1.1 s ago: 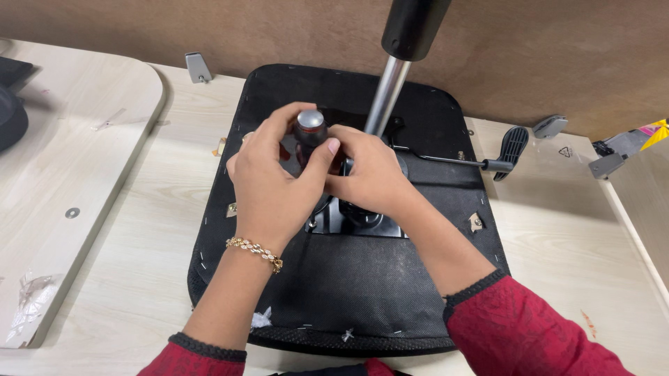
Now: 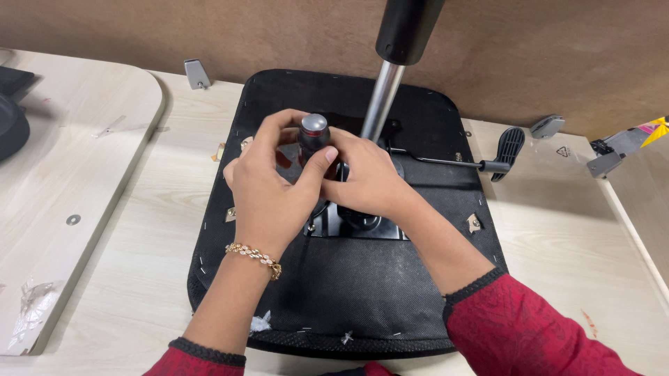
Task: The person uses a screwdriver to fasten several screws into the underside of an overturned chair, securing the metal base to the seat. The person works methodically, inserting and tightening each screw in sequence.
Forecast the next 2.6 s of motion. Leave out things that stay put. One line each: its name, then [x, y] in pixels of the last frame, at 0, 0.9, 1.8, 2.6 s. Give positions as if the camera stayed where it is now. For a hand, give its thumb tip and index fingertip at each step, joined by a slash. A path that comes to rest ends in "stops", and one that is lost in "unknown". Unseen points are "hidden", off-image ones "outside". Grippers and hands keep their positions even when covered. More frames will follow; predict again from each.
red and black screwdriver: [314, 160] [322, 162] [324, 158] [335, 158]
left hand: [333, 157]/[306, 126] [337, 147]/[325, 123] [284, 170]/[289, 157] [302, 233]/[304, 225]
right hand: [312, 183]/[311, 148] [308, 185]/[308, 147] [303, 175]/[324, 110] [337, 149]/[331, 102]

